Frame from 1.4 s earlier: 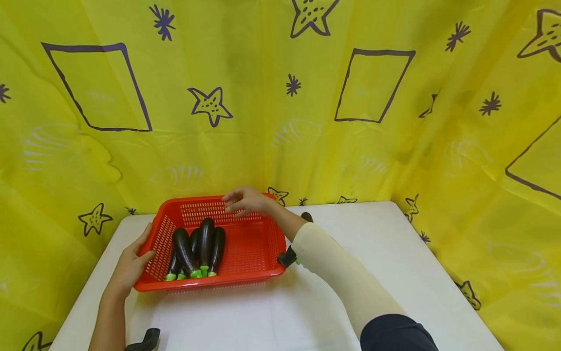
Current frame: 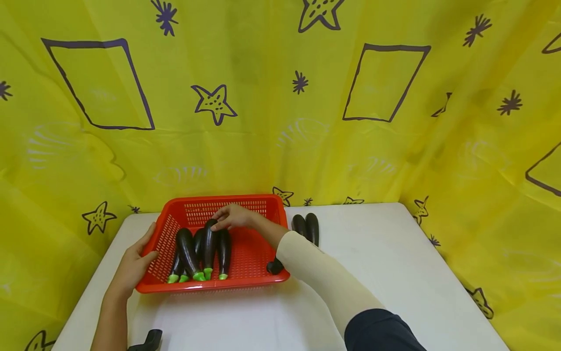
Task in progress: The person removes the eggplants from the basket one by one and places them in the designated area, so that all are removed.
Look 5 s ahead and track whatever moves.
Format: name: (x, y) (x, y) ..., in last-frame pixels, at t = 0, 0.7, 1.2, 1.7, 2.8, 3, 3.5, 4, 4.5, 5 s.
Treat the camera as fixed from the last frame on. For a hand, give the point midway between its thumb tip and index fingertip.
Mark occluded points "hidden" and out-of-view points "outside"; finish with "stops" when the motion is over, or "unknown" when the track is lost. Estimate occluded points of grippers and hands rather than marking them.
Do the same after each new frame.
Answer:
dark purple eggplant: (209, 247) (210, 248) (210, 249) (211, 249) (232, 232) (238, 228) (245, 225) (252, 226) (265, 216) (281, 211)
left hand: (158, 237) (158, 237) (158, 237) (158, 237) (157, 239) (160, 242) (166, 243) stops
right hand: (216, 226) (213, 225) (214, 229) (215, 231) (234, 211) (239, 208) (247, 204) (253, 203) (269, 195) (285, 190)

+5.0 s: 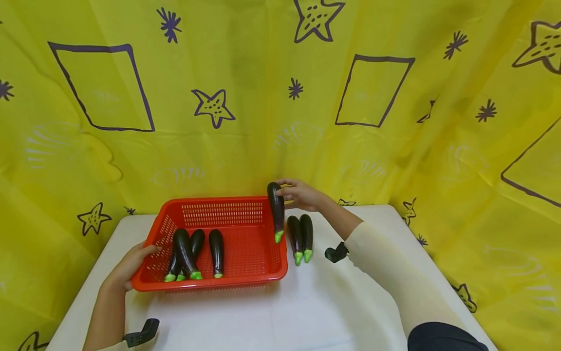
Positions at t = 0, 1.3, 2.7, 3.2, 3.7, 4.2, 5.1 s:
dark purple eggplant: (277, 211) (309, 219) (317, 232) stops
right hand: (280, 191) (320, 198) (324, 218) (326, 217) (328, 211) (322, 207) (286, 209)

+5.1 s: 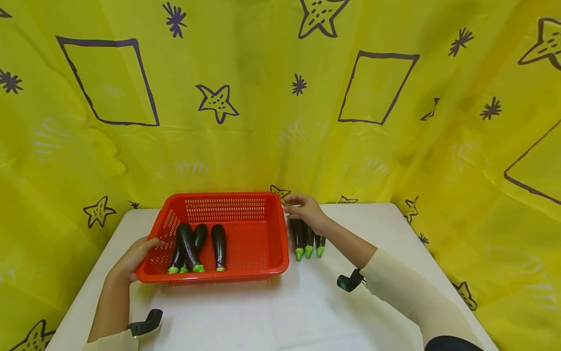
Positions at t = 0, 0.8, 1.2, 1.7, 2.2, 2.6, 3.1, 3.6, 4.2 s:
right hand: (289, 206) (251, 204) (241, 202) (238, 205) (231, 212) (230, 215) (225, 220) (220, 227) (225, 227)

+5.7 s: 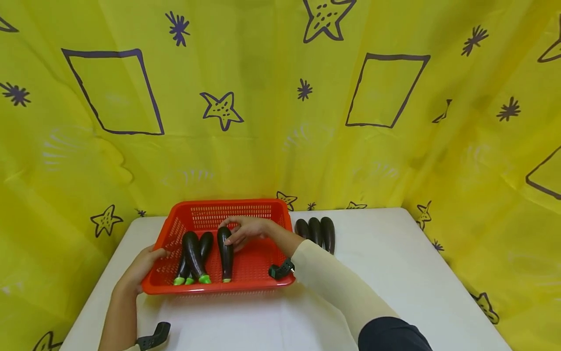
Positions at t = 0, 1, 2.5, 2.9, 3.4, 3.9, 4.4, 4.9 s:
dark purple eggplant: (226, 253) (243, 236) (287, 219) (305, 221) (321, 226) (337, 231) (342, 235) (341, 238)
right hand: (227, 237) (243, 216) (292, 198) (310, 198) (326, 204) (344, 212) (351, 218) (349, 222)

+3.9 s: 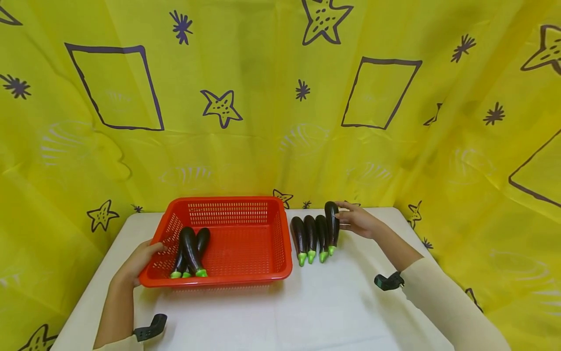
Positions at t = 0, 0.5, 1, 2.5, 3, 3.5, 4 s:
right hand: (339, 210) (345, 216) (343, 220) (342, 206) (328, 207) (310, 206) (291, 206)

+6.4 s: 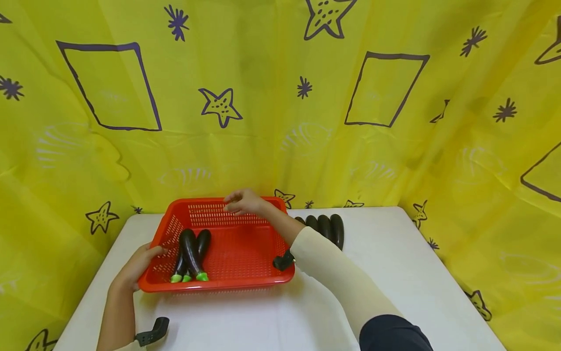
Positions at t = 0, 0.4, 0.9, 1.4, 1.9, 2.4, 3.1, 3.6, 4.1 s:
right hand: (228, 207) (219, 213) (209, 217) (206, 223) (203, 229) (199, 230) (197, 233) (195, 237) (193, 241)

